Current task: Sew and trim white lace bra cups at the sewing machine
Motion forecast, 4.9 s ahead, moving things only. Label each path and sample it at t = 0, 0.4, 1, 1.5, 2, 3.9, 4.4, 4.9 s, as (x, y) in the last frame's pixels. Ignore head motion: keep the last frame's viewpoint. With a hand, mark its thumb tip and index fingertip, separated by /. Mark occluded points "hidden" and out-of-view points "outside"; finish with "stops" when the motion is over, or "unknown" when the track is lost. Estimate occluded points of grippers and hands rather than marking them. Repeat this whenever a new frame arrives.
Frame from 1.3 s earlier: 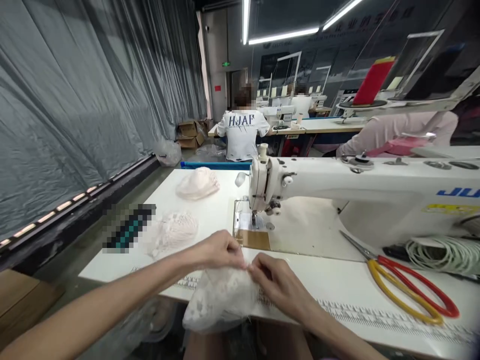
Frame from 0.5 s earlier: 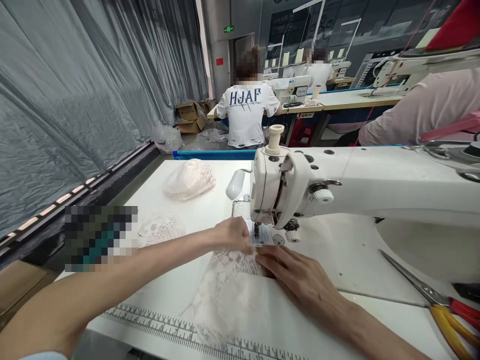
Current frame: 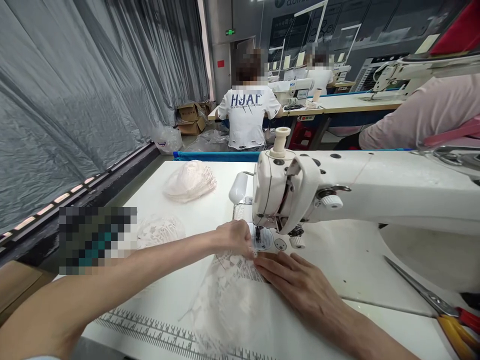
white lace bra cup with mesh lining: (227, 300) (231, 272) (242, 270) (243, 265) (242, 267) hidden hidden outside
flat white lace piece: (157, 232) (157, 232) (157, 232) (157, 232) (157, 232) (166, 241) (170, 235) (196, 359)
left hand: (255, 260)/(245, 254) (240, 227)/(241, 225) (246, 240)/(258, 244) (247, 238)/(256, 244) (254, 247)/(259, 237) (165, 220)/(162, 214) (166, 217)/(163, 209) outside
right hand: (274, 272)/(254, 266) (274, 271)/(255, 264) (278, 263)/(258, 259) stops

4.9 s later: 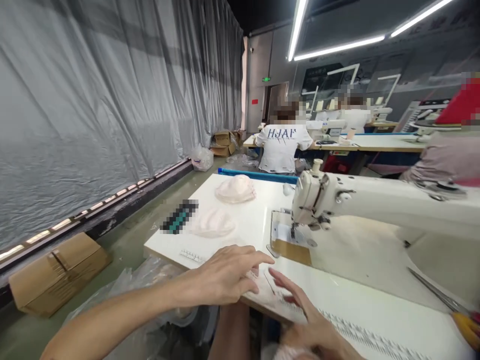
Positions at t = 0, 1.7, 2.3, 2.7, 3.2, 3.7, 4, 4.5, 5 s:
white lace bra cup with mesh lining: (291, 353) outside outside outside outside outside outside outside outside
flat white lace piece: (260, 287) (242, 267) stops
left hand: (256, 284)/(274, 262) outside outside outside outside outside outside outside outside

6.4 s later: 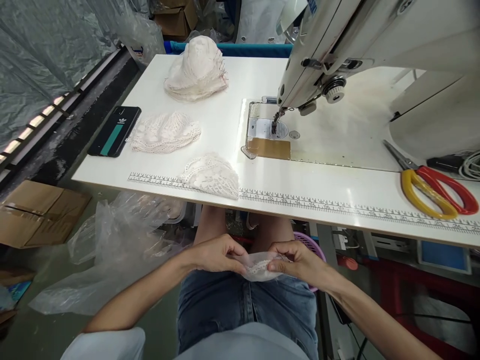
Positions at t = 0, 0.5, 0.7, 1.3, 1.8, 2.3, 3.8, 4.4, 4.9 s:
white lace bra cup with mesh lining: (259, 267) (257, 268) (257, 270) (254, 269) (254, 266) (253, 268) (254, 283) (253, 280) (253, 275)
left hand: (251, 277)/(257, 272) (253, 277)/(253, 273) (255, 281)/(256, 274) (251, 275)/(248, 272) (255, 274)/(250, 271) (257, 274)/(245, 274) (256, 285)/(252, 280) (258, 281)/(254, 278) (248, 285)/(247, 278)
right hand: (266, 268)/(268, 270) (265, 275)/(264, 273) (261, 275)/(264, 276) (260, 271)/(260, 274) (256, 276)/(261, 268) (256, 272)/(260, 274) (251, 281)/(263, 288) (256, 276)/(258, 284) (261, 268)/(263, 279)

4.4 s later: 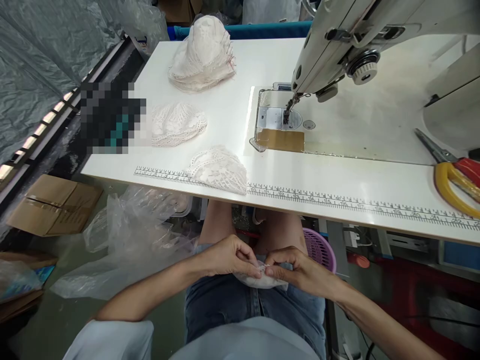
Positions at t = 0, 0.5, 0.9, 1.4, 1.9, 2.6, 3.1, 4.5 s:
left hand: (267, 279)/(262, 275) (256, 282)/(255, 274) (253, 281)/(257, 273) (266, 281)/(263, 274) (264, 278)/(261, 278) (266, 283)/(264, 280) (264, 277)/(259, 276) (243, 270)/(246, 267)
right hand: (264, 273)/(266, 281) (270, 266)/(272, 276) (265, 276)/(265, 276) (262, 276)/(265, 276) (263, 276)/(270, 279) (267, 277)/(271, 286) (262, 268)/(260, 270) (272, 257)/(274, 264)

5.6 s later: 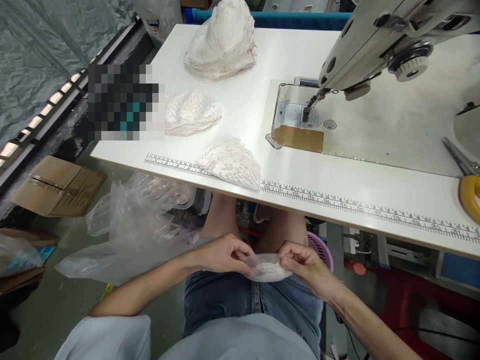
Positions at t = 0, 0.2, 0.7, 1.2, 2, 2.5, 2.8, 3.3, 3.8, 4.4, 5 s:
white lace bra cup with mesh lining: (267, 268) (265, 269) (269, 267) (263, 271) (260, 270) (263, 272) (260, 271) (263, 267) (273, 269) (283, 272) (292, 260)
red and yellow handled scissors: (467, 182) (467, 182) (467, 182) (467, 182) (467, 182) (467, 182) (467, 182) (467, 182) (467, 182) (467, 182) outside
left hand: (255, 278)/(260, 268) (254, 272)/(261, 268) (264, 276)/(263, 267) (257, 277)/(258, 270) (260, 273)/(254, 271) (269, 276)/(256, 273) (268, 275)/(256, 273) (271, 278)/(267, 267) (285, 269)/(269, 263) (300, 272)/(285, 269) (299, 262)/(291, 256)
right hand: (280, 259)/(280, 264) (280, 259)/(280, 264) (280, 259)/(279, 263) (273, 265)/(273, 269) (266, 261)/(267, 267) (263, 265)/(264, 273) (266, 275)/(268, 274) (265, 267)/(269, 273) (277, 266)/(280, 272) (294, 265)/(294, 276) (466, 199)/outside

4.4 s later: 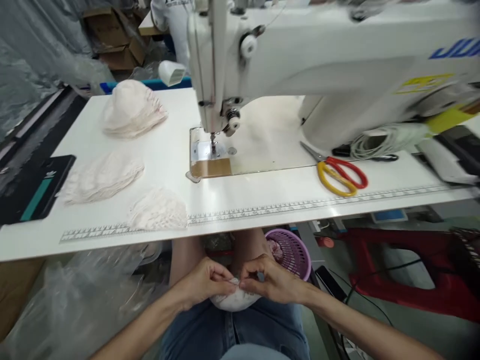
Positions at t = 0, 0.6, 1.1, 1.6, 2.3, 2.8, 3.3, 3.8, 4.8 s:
white lace bra cup with mesh lining: (235, 296) (238, 280) (230, 291) (224, 300) (224, 295) (223, 294) (223, 296) stops
red and yellow handled scissors: (335, 171) (335, 171) (313, 288) (286, 300) (282, 298) (281, 296) (281, 297) (281, 297) (276, 297)
left hand: (244, 289)/(240, 290) (239, 280)/(240, 275) (230, 292)/(234, 286) (226, 298)/(229, 290) (224, 295)/(228, 288) (226, 294)/(229, 288) (226, 295)/(229, 288) (228, 297)/(231, 291) (230, 297)/(232, 291)
right hand: (240, 284)/(246, 295) (329, 178)/(345, 171) (305, 299)/(295, 257) (281, 324)/(266, 280) (276, 310)/(267, 287) (277, 309)/(269, 293) (281, 310)/(275, 298) (282, 316)/(269, 294) (271, 308)/(267, 296)

